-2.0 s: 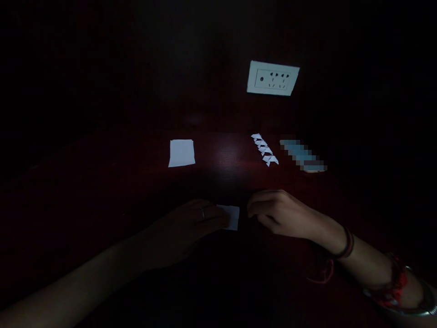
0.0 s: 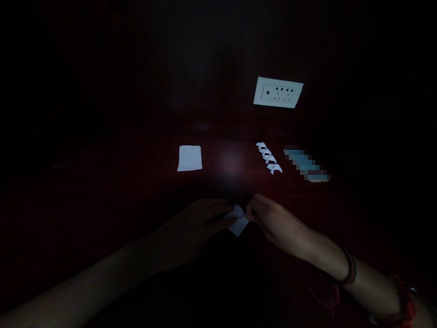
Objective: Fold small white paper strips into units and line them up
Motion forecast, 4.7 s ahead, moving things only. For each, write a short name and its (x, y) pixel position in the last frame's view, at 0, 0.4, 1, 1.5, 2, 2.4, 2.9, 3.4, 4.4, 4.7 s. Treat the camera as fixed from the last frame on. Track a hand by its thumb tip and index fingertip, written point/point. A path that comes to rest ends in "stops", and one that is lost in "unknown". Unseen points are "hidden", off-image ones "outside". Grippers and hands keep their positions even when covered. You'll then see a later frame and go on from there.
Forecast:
right hand: (259, 217)/(249, 220) (246, 220)/(244, 220) (251, 213)/(240, 214) (250, 224)/(242, 225) (251, 230)/(243, 235) (253, 232)/(247, 238) (251, 229)/(249, 233) (249, 233)/(245, 232) (255, 245)/(243, 238) (255, 243)/(239, 228)

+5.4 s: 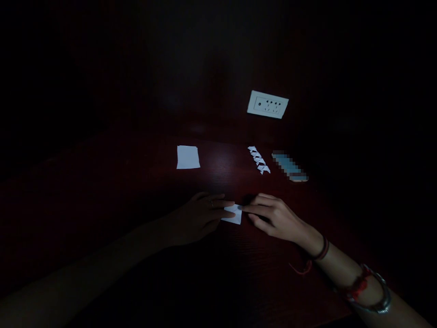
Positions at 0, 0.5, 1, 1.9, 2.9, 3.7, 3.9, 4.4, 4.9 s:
small white folded paper piece: (233, 213) (235, 205) stops
left hand: (216, 221)/(235, 217) (232, 212)/(225, 203) (227, 207)/(230, 205) (221, 216)/(237, 214) (211, 217)/(236, 214) (212, 221)/(239, 217) stops
right hand: (251, 218)/(242, 215) (246, 219)/(240, 214) (246, 218)/(238, 214) (248, 214)/(236, 211) (252, 217)/(237, 211) (253, 215)/(237, 212) (253, 215)/(237, 212) (253, 214)/(238, 212) (250, 213)/(235, 208)

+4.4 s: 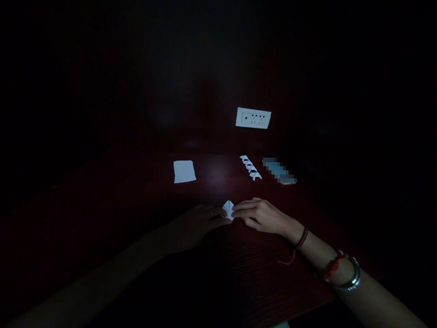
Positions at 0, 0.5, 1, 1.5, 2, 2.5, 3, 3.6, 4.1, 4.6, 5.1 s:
left hand: (212, 229)/(233, 223) (211, 229)/(231, 223) (211, 231)/(230, 221) (214, 230)/(231, 222) (212, 227)/(232, 223) (213, 227)/(232, 222) (213, 227)/(233, 223) (218, 228)/(235, 223) (216, 217)/(227, 207) (221, 222)/(228, 214) (220, 218)/(228, 216)
right hand: (244, 219)/(231, 218) (241, 218)/(229, 215) (241, 216)/(228, 214) (240, 217)/(228, 215) (241, 216)/(230, 212) (241, 217)/(229, 215) (241, 216)/(229, 210) (243, 214)/(232, 212) (239, 218)/(230, 208) (236, 225)/(228, 217) (238, 219)/(230, 219)

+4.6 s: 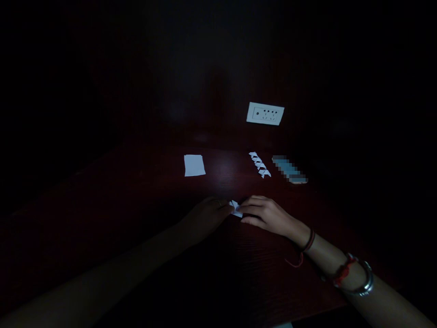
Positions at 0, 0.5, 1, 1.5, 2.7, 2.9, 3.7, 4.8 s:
small white folded paper piece: (236, 209) (235, 209) (237, 212) (238, 213) (236, 218) (237, 217) (238, 218) (239, 224)
left hand: (229, 217)/(236, 211) (228, 214)/(236, 212) (226, 218)/(239, 213) (218, 215)/(239, 215) (216, 217)/(240, 218) (216, 217)/(240, 217) (218, 221)/(240, 217) (224, 225)/(242, 223)
right hand: (244, 222)/(237, 214) (246, 216)/(238, 215) (247, 209)/(240, 200) (245, 210)/(243, 208) (247, 215)/(243, 217) (249, 214)/(244, 217) (251, 214)/(244, 215) (250, 217)/(241, 213)

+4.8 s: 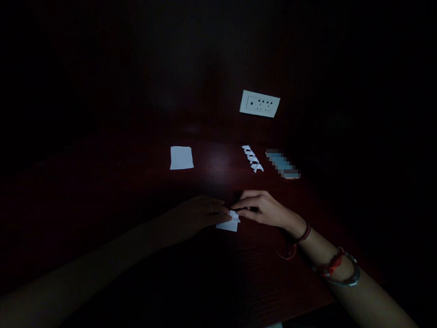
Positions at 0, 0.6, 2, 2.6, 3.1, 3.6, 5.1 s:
small white folded paper piece: (229, 220) (231, 222) (229, 216) (229, 216) (228, 217) (228, 217) (229, 210)
left hand: (213, 222)/(233, 220) (214, 222)/(235, 219) (211, 220)/(231, 216) (207, 218)/(231, 214) (202, 219)/(230, 216) (205, 221)/(228, 216) (212, 214)/(227, 202)
right hand: (241, 213)/(232, 209) (238, 210)/(234, 213) (234, 207)/(234, 209) (240, 210)/(232, 212) (240, 216)/(232, 218) (248, 208)/(237, 208) (246, 211)/(235, 209)

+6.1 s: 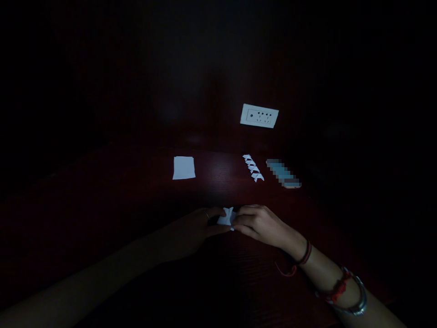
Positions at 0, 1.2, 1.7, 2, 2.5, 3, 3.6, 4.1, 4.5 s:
right hand: (236, 229)/(233, 227) (241, 213)/(240, 216) (239, 220)/(235, 220) (238, 222)/(235, 223) (241, 217)/(238, 221) (238, 217)/(239, 220) (238, 216)/(238, 216) (246, 221)/(231, 222) (244, 222)/(235, 225)

